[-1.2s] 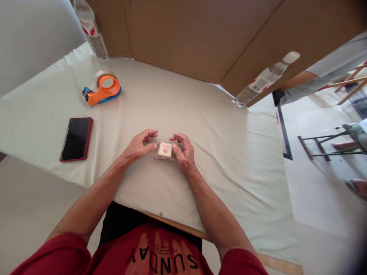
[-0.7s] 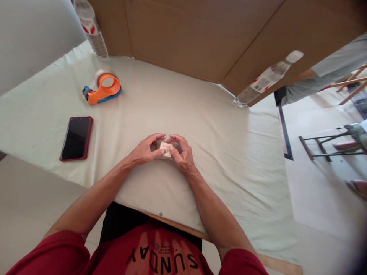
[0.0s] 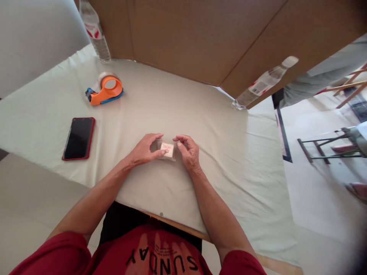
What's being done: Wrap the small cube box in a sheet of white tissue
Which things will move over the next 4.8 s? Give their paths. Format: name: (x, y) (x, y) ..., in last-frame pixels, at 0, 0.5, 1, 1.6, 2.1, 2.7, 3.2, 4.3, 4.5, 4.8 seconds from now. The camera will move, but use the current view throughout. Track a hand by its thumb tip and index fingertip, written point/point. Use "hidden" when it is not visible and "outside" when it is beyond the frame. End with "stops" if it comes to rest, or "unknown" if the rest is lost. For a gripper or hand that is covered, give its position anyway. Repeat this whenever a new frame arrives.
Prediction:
small white box with red logo: (167, 150) (167, 150) (167, 151) (167, 153) (168, 153) (167, 153) (167, 152) (165, 160) (170, 159) (169, 161)
left hand: (165, 151)/(163, 135) (166, 158)/(166, 139) (162, 157)/(169, 140) (158, 157)/(172, 141) (159, 157)/(173, 141) (160, 156)/(172, 141) (161, 158)/(171, 139) (165, 151)/(168, 141) (165, 150)/(168, 142) (163, 148)/(169, 138)
right hand: (178, 143)/(176, 138) (175, 146)/(171, 141) (175, 147)/(169, 144) (174, 148)/(171, 146) (175, 147)/(170, 149) (175, 147)/(170, 148) (176, 143)/(176, 146) (176, 145)/(175, 139) (180, 139)/(182, 132) (180, 138)/(183, 132)

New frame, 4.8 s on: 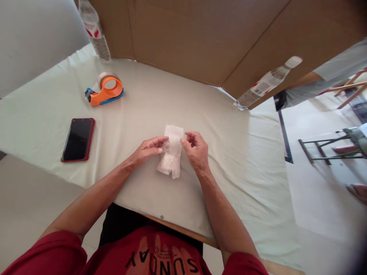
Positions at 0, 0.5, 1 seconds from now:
left hand: (164, 150)/(169, 139) (160, 144)/(162, 134) (157, 144)/(153, 146)
right hand: (180, 139)/(183, 134) (188, 135)/(186, 141) (183, 135)/(181, 139)

